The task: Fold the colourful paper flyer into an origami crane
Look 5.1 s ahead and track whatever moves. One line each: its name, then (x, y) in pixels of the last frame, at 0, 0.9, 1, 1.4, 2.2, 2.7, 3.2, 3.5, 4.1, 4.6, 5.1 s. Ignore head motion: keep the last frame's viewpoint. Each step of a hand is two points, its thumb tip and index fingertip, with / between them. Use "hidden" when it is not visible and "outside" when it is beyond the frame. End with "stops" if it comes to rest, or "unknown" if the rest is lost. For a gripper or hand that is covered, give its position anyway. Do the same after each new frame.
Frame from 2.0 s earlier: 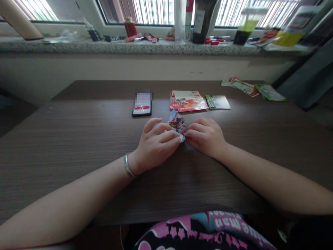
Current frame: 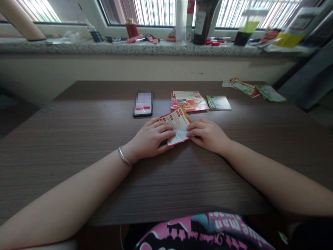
left hand: (174, 148)/(177, 135) (173, 146)/(180, 140) (173, 145)/(180, 141) (174, 151)/(182, 147) (174, 154)/(186, 148) (173, 155)/(187, 152) (174, 156)/(187, 150) (175, 156)/(187, 145) (176, 152)/(184, 136) (177, 148)/(180, 134) (177, 148)/(178, 123)
right hand: (190, 137)/(188, 138) (188, 139)/(186, 138) (188, 138)/(187, 138) (189, 138)/(187, 138) (191, 131)/(190, 131) (193, 127)/(190, 126) (194, 124)/(192, 124) (194, 125)/(192, 126) (193, 128)/(193, 122) (192, 128)/(192, 124) (190, 131)/(192, 131)

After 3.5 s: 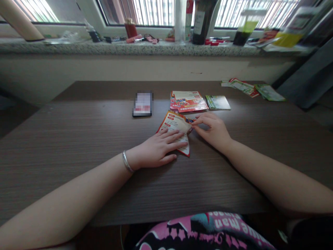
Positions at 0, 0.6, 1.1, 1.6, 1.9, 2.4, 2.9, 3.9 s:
left hand: (175, 157)/(187, 145) (176, 153)/(184, 136) (177, 148)/(180, 135) (177, 148)/(178, 124) (178, 147)/(180, 120) (177, 140)/(182, 122) (179, 138)/(181, 133) (182, 137)/(179, 136)
right hand: (194, 125)/(192, 126) (193, 128)/(192, 122) (192, 128)/(192, 124) (190, 131)/(192, 131) (189, 133)/(190, 133) (187, 136)/(185, 135) (186, 134)/(184, 135) (185, 137)/(184, 137)

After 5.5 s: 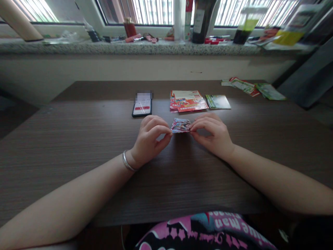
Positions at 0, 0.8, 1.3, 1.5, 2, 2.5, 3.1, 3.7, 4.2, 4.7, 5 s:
left hand: (171, 133)/(170, 134) (176, 137)/(176, 139) (178, 138)/(177, 138) (180, 139)/(179, 140) (179, 140)/(179, 142) (180, 142)/(177, 145) (179, 141)/(177, 144) (178, 141)/(176, 144) (178, 141)/(177, 143) (168, 130)/(172, 129) (168, 134)/(172, 135)
right hand: (192, 132)/(191, 133) (189, 137)/(188, 136) (187, 138)/(187, 139) (186, 139)/(185, 140) (185, 141)/(184, 142) (186, 142)/(185, 143) (187, 139)/(185, 140) (188, 137)/(187, 138) (189, 136)/(188, 137) (192, 132)/(193, 133) (193, 130)/(190, 129)

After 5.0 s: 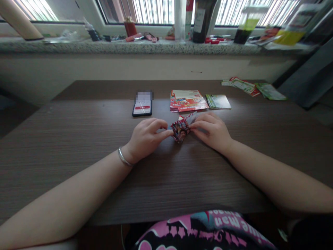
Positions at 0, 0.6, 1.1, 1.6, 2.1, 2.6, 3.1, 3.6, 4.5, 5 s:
left hand: (168, 133)/(172, 133) (162, 133)/(172, 127) (172, 142)/(176, 140) (171, 145)/(174, 146) (175, 153)/(175, 152) (173, 148)/(177, 145) (171, 147)/(179, 147) (171, 150)/(185, 148) (169, 152)/(187, 148) (170, 151)/(187, 145)
right hand: (193, 129)/(190, 127) (194, 129)/(188, 123) (191, 137)/(186, 136) (192, 141)/(188, 139) (194, 142)/(187, 139) (192, 142)/(187, 138) (192, 137)/(188, 136) (190, 133)/(190, 132) (191, 127)/(193, 126) (191, 131)/(192, 128)

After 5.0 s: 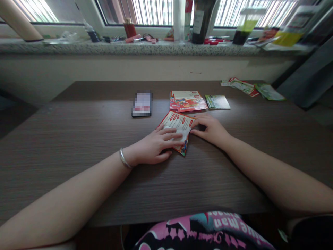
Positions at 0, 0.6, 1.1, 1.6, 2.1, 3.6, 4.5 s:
left hand: (169, 152)/(186, 145) (175, 156)/(187, 145) (177, 159)/(187, 143) (177, 151)/(179, 133) (174, 143)/(174, 125) (175, 137)/(177, 132) (179, 139)/(180, 133)
right hand: (190, 131)/(191, 129) (191, 125)/(192, 125) (192, 123)/(193, 117) (192, 129)/(195, 129) (192, 124)/(199, 121) (186, 140)/(187, 136) (186, 136)/(187, 137)

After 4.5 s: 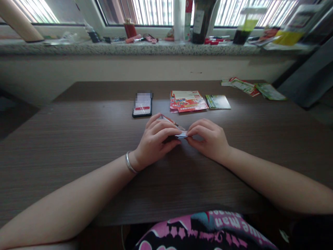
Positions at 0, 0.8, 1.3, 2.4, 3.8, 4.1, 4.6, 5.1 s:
left hand: (180, 141)/(181, 135) (179, 139)/(180, 138) (176, 136)/(175, 135) (175, 136)/(175, 136) (179, 141)/(179, 141) (179, 142)/(179, 143) (180, 144)/(176, 147) (179, 143)/(176, 146)
right hand: (187, 137)/(188, 138) (188, 138)/(185, 137) (190, 136)/(190, 134) (193, 134)/(194, 134) (185, 141)/(185, 143) (184, 143)/(185, 144) (185, 142)/(185, 143) (184, 140)/(184, 140)

